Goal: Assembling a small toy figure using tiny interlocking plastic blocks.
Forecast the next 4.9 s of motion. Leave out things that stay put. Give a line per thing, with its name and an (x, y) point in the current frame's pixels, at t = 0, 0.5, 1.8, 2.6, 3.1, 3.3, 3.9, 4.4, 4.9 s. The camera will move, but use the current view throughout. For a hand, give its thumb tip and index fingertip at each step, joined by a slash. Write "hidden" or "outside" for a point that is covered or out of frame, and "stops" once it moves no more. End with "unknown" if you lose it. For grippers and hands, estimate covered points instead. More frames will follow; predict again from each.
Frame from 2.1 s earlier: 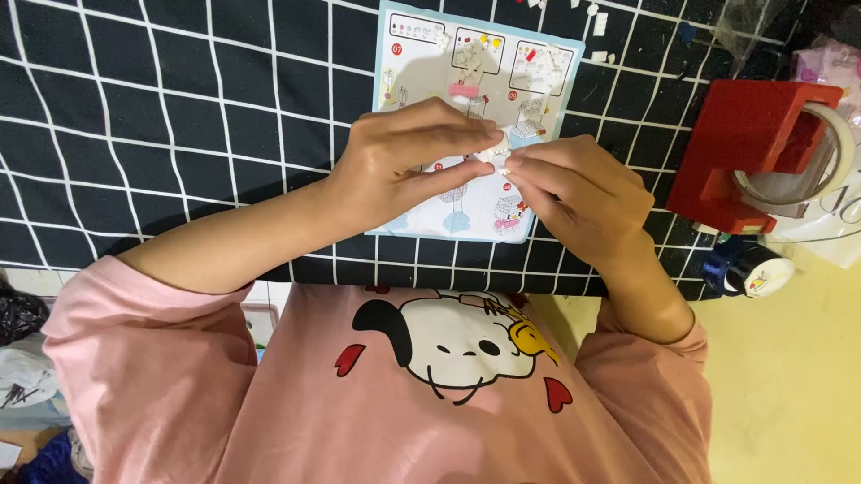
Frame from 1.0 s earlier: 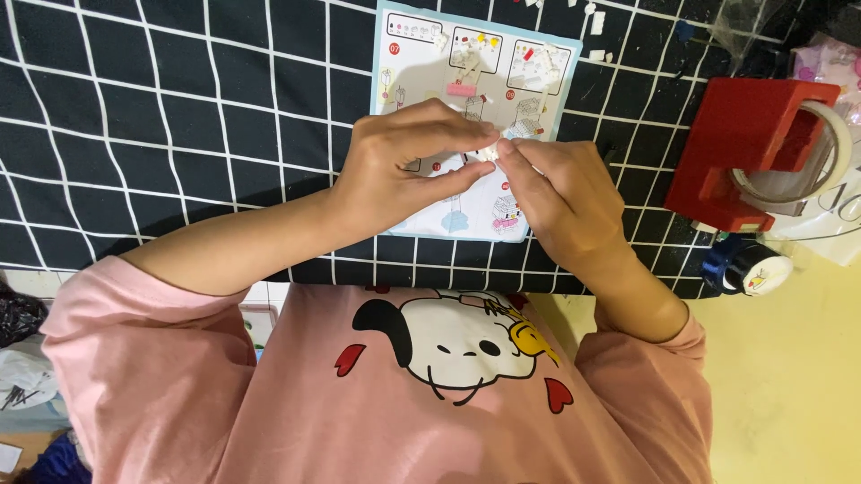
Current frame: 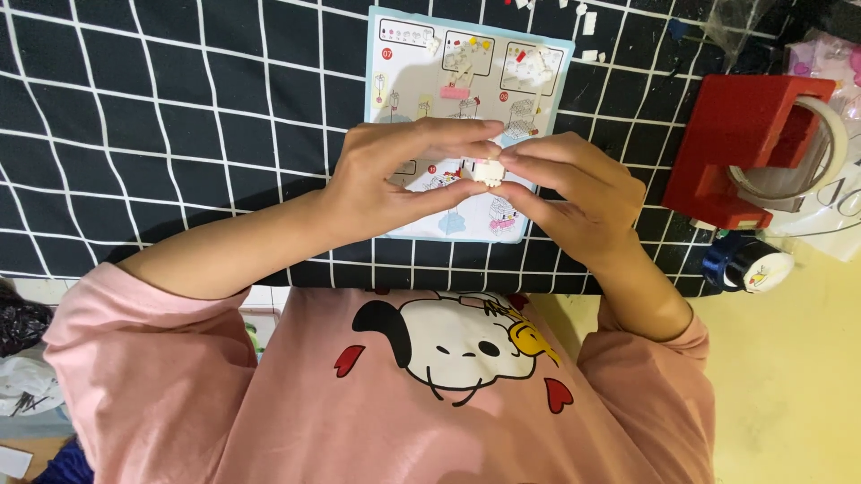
white block toy figure: (487, 171) (485, 169) (475, 265) (480, 211) (485, 208) (485, 208) (488, 227) (489, 220) (490, 197)
left hand: (488, 190)/(493, 131) (486, 185)/(491, 136) (470, 258)/(478, 254) (479, 223)/(486, 201) (481, 218)/(488, 195) (482, 217)/(490, 194) (490, 232)/(500, 220) (490, 238)/(496, 215) (492, 222)/(495, 183)
right hand: (491, 186)/(507, 164) (490, 182)/(508, 164) (492, 284)/(484, 272) (487, 233)/(490, 203) (494, 217)/(500, 196) (495, 217)/(499, 196) (500, 230)/(501, 219) (500, 224)/(501, 210) (501, 207)/(503, 210)

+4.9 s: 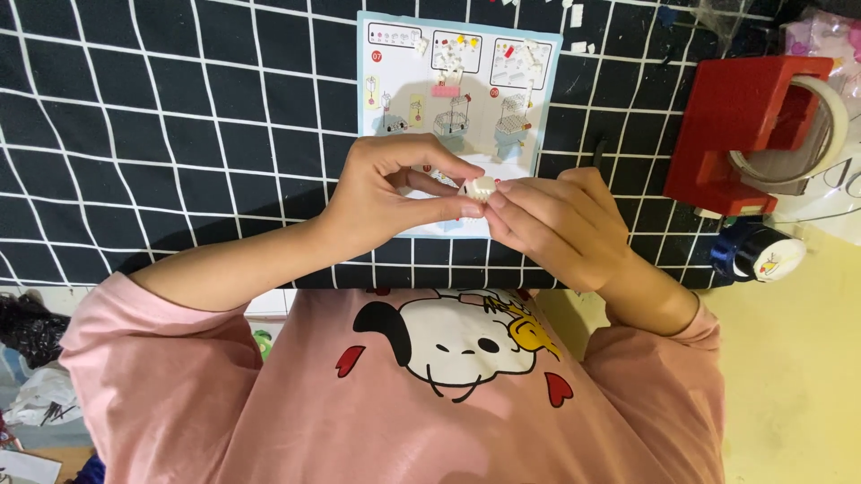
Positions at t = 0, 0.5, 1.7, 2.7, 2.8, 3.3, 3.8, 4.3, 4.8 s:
white block toy figure: (479, 190) (475, 185) (475, 182) (480, 198) (481, 201) (475, 214) (480, 224) (480, 233) (483, 242)
left hand: (481, 214)/(483, 175) (481, 212)/(478, 170) (481, 214)/(478, 169) (482, 210)/(486, 186) (482, 211)/(486, 194) (480, 224)/(485, 210) (475, 228)/(486, 222) (474, 234)/(487, 230) (474, 242)/(487, 241)
right hand: (492, 200)/(492, 202) (490, 191)/(488, 193) (495, 187)/(493, 186) (496, 200)/(495, 195) (499, 200)/(494, 197) (492, 214)/(495, 200) (493, 220)/(493, 209) (498, 235)/(492, 224) (506, 244)/(495, 233)

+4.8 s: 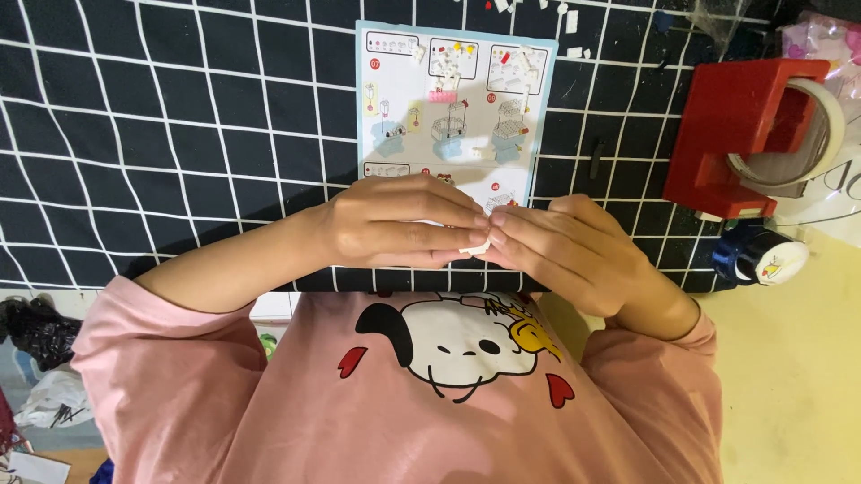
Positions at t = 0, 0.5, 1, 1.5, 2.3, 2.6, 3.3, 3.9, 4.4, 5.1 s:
white block toy figure: (476, 245) (472, 229) (474, 210) (475, 180) (474, 160) (474, 153) (471, 144) (476, 150) (446, 103) (473, 144)
left hand: (468, 245)/(480, 243) (471, 236)/(480, 221) (475, 223)/(485, 200) (472, 197)/(485, 168) (478, 178)/(485, 144) (472, 152)/(486, 118) (459, 145)/(468, 108) (457, 165)/(467, 117) (432, 111)/(438, 71) (450, 134)/(470, 112)
right hand: (500, 247)/(489, 236) (488, 230)/(487, 214) (478, 216)/(486, 197) (480, 191)/(485, 169) (482, 175)/(487, 153) (500, 141)/(493, 129) (470, 195)/(496, 119) (504, 192)/(505, 165) (514, 161)/(508, 150) (506, 150)/(495, 148)

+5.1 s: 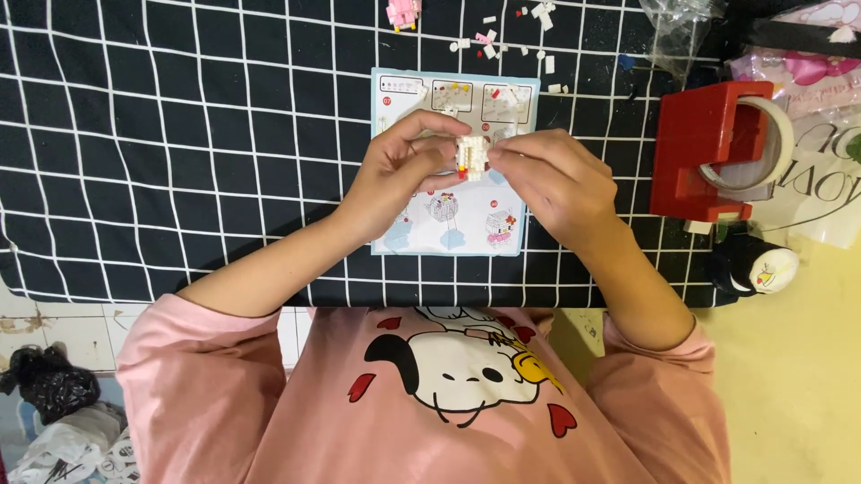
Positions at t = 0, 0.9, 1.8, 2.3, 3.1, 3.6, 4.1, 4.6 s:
white block toy figure: (471, 156) (471, 166) (468, 168) (456, 139) (458, 153) (455, 147) (466, 146) (470, 151)
left hand: (451, 148)/(467, 130) (465, 170)/(469, 145) (467, 178)/(467, 157) (450, 136)/(440, 112) (458, 153)/(464, 121) (458, 148)/(455, 123) (465, 152)/(468, 122) (468, 161)/(477, 121)
right hand: (500, 159)/(490, 157) (491, 167)/(487, 148) (480, 180)/(477, 150) (467, 186)/(484, 128) (464, 177)/(472, 170) (475, 164)/(468, 162) (492, 160)/(486, 152) (491, 169)/(494, 159)

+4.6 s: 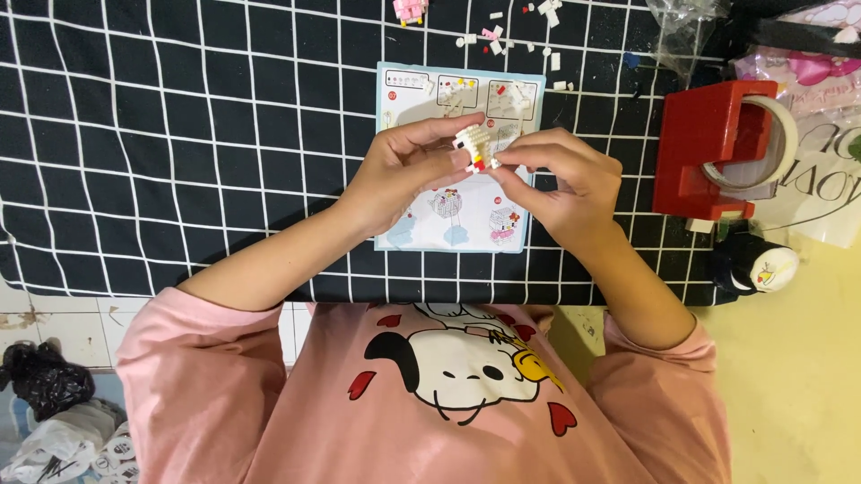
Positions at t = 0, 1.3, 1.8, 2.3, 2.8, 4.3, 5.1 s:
white block toy figure: (475, 147) (468, 130) (393, 47) (394, 50) (456, 120) (453, 129) (406, 79)
small white block: (494, 163) (490, 187) (483, 172) stops
tiny white block: hidden hidden hidden (516, 119) (474, 129) hidden hidden
left hand: (472, 156)/(481, 117) (453, 146)/(473, 101) (384, 60)/(385, 18) (405, 83)/(391, 19) (455, 154)/(459, 90) (450, 147)/(458, 108) (405, 81)/(402, 49)
right hand: (496, 165)/(499, 155) (493, 196)/(497, 188) (505, 166)/(493, 157) (527, 132)/(515, 122) (484, 136)/(478, 129) (473, 142)/(478, 129) (499, 148)/(495, 140)

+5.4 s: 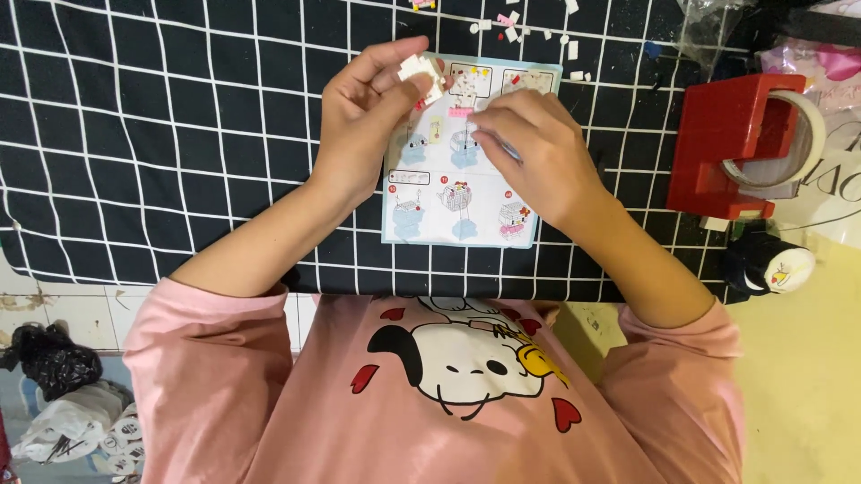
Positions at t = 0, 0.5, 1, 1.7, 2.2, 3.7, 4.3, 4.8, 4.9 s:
white block toy figure: (421, 79) (433, 74) (461, 103) (469, 114) (470, 111) (457, 123) (463, 126) (466, 137) (466, 135)
flat pink block: (460, 113) (466, 129) (479, 117) (479, 122) (478, 127) (466, 133) (472, 125) (477, 141) (477, 138)
left hand: (424, 80)/(425, 47) (404, 70)/(433, 34) (446, 106)/(461, 62) (464, 135)/(473, 81) (465, 132)/(469, 73) (464, 137)/(477, 93) (473, 155)/(463, 105) (477, 166)/(467, 123) (478, 163)/(467, 116)
right hand: (480, 131)/(474, 121) (468, 134)/(468, 123) (495, 120)/(490, 116) (479, 133)/(478, 130) (487, 131)/(492, 109) (476, 134)/(470, 106) (492, 178)/(489, 171) (513, 158)/(492, 143) (507, 162)/(492, 142)

